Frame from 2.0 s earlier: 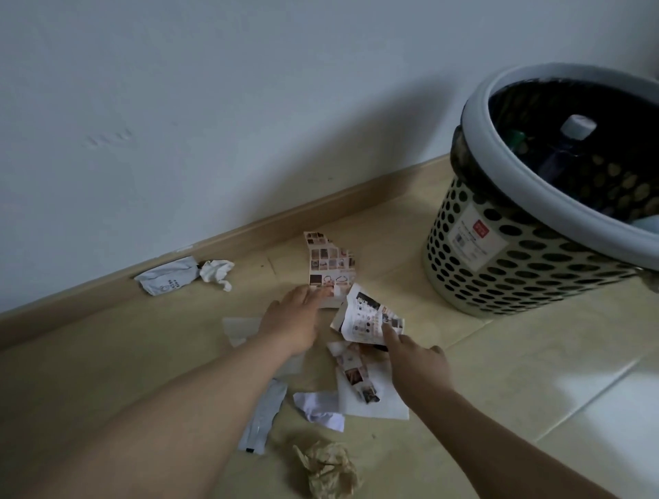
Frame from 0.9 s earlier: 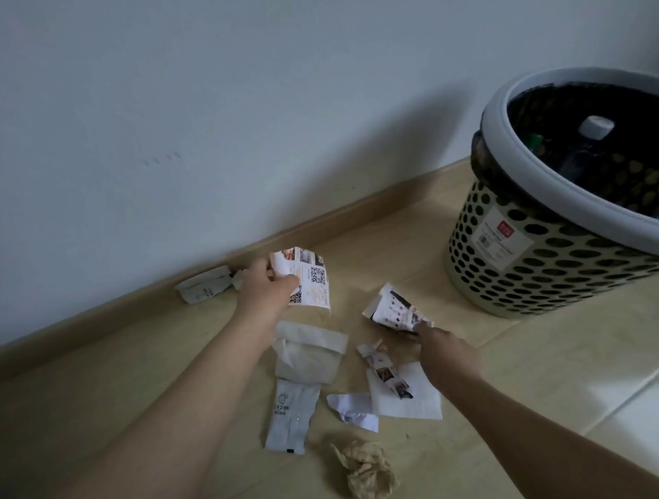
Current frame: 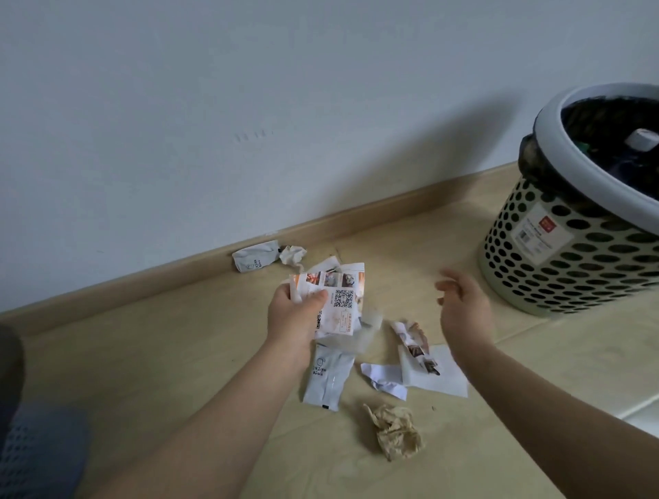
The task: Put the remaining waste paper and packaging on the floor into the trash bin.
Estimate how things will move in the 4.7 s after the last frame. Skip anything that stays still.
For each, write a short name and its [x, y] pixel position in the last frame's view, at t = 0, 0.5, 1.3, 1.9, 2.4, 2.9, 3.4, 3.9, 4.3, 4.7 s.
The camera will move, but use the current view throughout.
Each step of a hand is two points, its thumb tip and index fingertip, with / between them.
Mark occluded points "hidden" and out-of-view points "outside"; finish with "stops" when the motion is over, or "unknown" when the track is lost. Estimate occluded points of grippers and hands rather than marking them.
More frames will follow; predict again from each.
torn flyer piece with QR codes: [332, 300] [319, 323] [178, 231] outside [45, 311] [67, 289] [89, 267] stops
torn flyer piece with dark print: [329, 268] [312, 297] [185, 210] outside outside [16, 278] [117, 238] stops
narrow torn flyer strip: [416, 346] [415, 321] [184, 258] outside hidden hidden hidden hidden hidden hidden
flat white snack wrapper: [328, 378] [328, 378] [328, 378] [328, 378] [328, 378] [328, 378] [328, 378] [328, 378] [247, 320] [242, 331]
flat white tissue: [436, 371] [436, 371] [436, 371] [436, 371] [436, 371] [436, 371] [436, 371] [411, 359] [398, 338] [398, 338]
blue trash bin with black liner: [31, 432] [31, 432] [31, 432] [31, 432] outside [67, 334] stops
left hand: [323, 292]/[316, 286] [301, 331]/[302, 312] [173, 251]/[155, 227] outside [40, 302]/[49, 299] [116, 237]/[124, 232] [320, 304]/[322, 290] [317, 370]/[302, 340] [259, 319]/[257, 324] [254, 329]/[255, 328]
right hand: [453, 288]/[439, 267] [430, 329]/[418, 314] [185, 256]/[181, 223] outside [93, 314]/[98, 311] [210, 248]/[211, 261] [376, 299]/[373, 306] [410, 382]/[399, 325] [345, 292]/[339, 269] [264, 272]/[256, 248]

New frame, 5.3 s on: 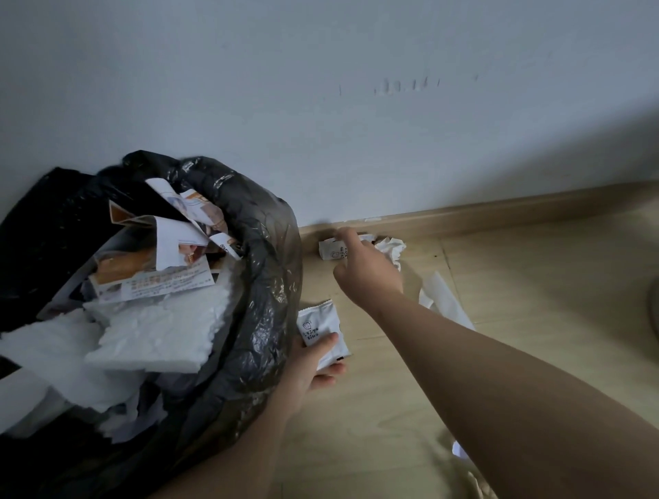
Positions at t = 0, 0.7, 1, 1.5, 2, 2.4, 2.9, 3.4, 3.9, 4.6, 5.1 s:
flat white snack wrapper: [322, 332] [323, 336] [338, 359] [378, 370] [392, 215] [190, 235] [231, 302] [230, 287] [203, 245] stops
white snack wrapper with cartoon print: [340, 247] [352, 297] [379, 343] [394, 370] [426, 240] [198, 237] [234, 311] [218, 314] [185, 304] stops
creased white tissue: [445, 301] [445, 301] [445, 301] [445, 301] [445, 301] [445, 301] [445, 301] [445, 301] [445, 301] [445, 301] [450, 400]
flat white tissue: [544, 415] [544, 415] [544, 415] [544, 415] [544, 415] [544, 415] [544, 415] [544, 415] [544, 415] [524, 407] [537, 373]
left hand: [339, 333]/[337, 333] [339, 335]/[341, 341] [358, 376]/[358, 368] [398, 380]/[410, 395] [401, 201]/[390, 259] [150, 190]/[153, 182] [198, 283]/[180, 268] [182, 241]/[181, 217] [459, 369]/[474, 345] [471, 373]/[507, 333] [424, 364]/[419, 374]
right hand: [351, 264]/[336, 234] [361, 287]/[355, 280] [385, 336]/[390, 311] [397, 360]/[396, 341] [419, 203]/[408, 208] [267, 239]/[271, 210] [247, 292]/[268, 236] [303, 271]/[319, 246] [492, 353]/[493, 317] [536, 425]/[514, 385] [539, 375]/[529, 369]

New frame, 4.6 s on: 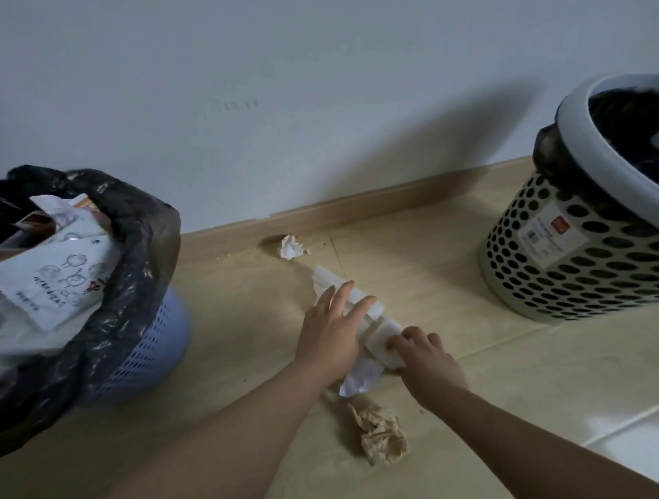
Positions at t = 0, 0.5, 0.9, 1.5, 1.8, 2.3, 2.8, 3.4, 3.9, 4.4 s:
creased white tissue: [345, 296] [306, 334] [282, 275] [266, 330] [267, 322] [257, 314] [263, 314] [238, 176] [9, 259] [44, 300]
flat white tissue: [385, 343] [382, 310] [302, 307] [281, 375] [278, 373] [265, 344] [265, 348] [238, 242] [3, 297] [27, 334]
crumpled brown paper: [380, 433] [380, 433] [380, 433] [377, 406] hidden hidden hidden [290, 280] hidden hidden
small white tissue wad: [292, 247] [292, 247] [292, 247] [292, 247] [292, 247] [290, 247] [305, 290] [205, 259] [42, 208] [61, 249]
left hand: [344, 324]/[369, 289] [311, 327]/[306, 335] [304, 274]/[304, 262] [280, 338]/[271, 335] [276, 333]/[267, 326] [256, 329]/[255, 314] [258, 327]/[260, 313] [236, 194]/[229, 181] outside [41, 283]/[40, 257]
right hand: [398, 357]/[384, 332] [391, 315]/[384, 313] [307, 298]/[294, 285] [383, 428]/[368, 415] [369, 324]/[360, 305] [309, 261]/[289, 249] [297, 303]/[293, 297] [285, 228]/[278, 238] [2, 243]/[6, 231] [30, 288]/[48, 245]

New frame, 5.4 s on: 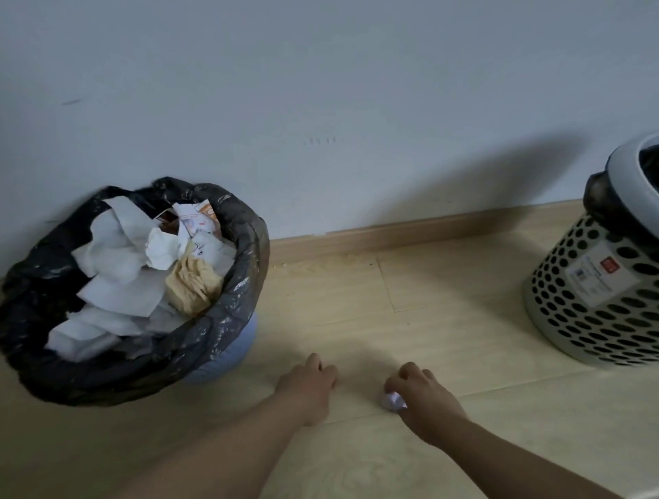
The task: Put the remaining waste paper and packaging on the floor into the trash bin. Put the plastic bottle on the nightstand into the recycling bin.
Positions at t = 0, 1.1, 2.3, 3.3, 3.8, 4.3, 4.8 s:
crumpled lilac-white paper: [394, 400] [192, 290] [198, 275] stops
left hand: [320, 396]/[327, 384] [277, 394]/[282, 389] outside unknown
right hand: [394, 393]/[381, 384] [172, 299]/[185, 285] outside unknown

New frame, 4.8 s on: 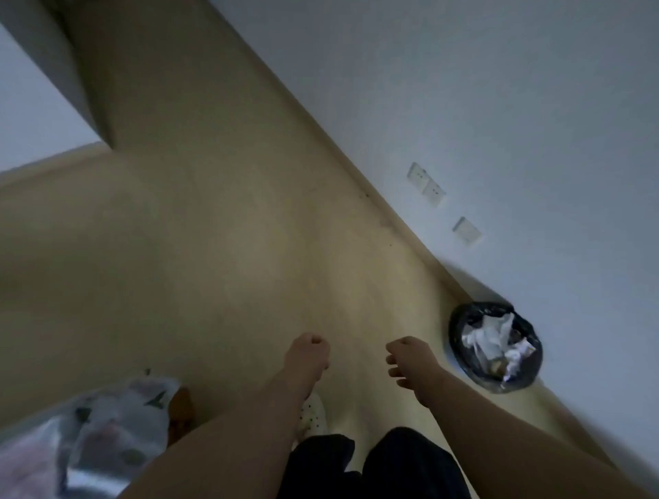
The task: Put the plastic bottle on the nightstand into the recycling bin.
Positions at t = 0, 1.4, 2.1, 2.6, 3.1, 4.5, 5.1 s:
left hand: [322, 345]/[327, 348] outside outside outside unknown
right hand: [388, 349]/[386, 352] outside outside outside unknown

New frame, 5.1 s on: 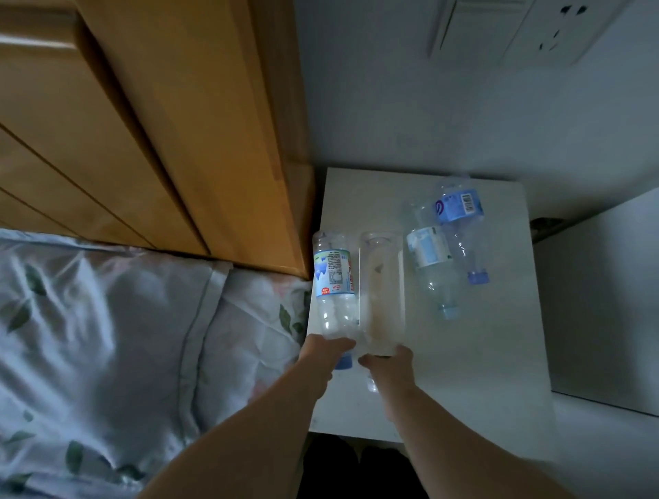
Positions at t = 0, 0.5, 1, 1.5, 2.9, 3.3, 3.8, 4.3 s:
labeled water bottle with blue cap: [336, 293] [337, 283] [445, 36] hidden hidden hidden hidden hidden
clear bottle with green neck band: [382, 298] [385, 292] [570, 49] hidden hidden hidden hidden hidden
left hand: [353, 341]/[339, 342] [352, 348]/[349, 346] [513, 224]/[525, 216] unknown
right hand: [355, 362]/[381, 349] [354, 353]/[367, 357] [505, 230]/[513, 221] unknown

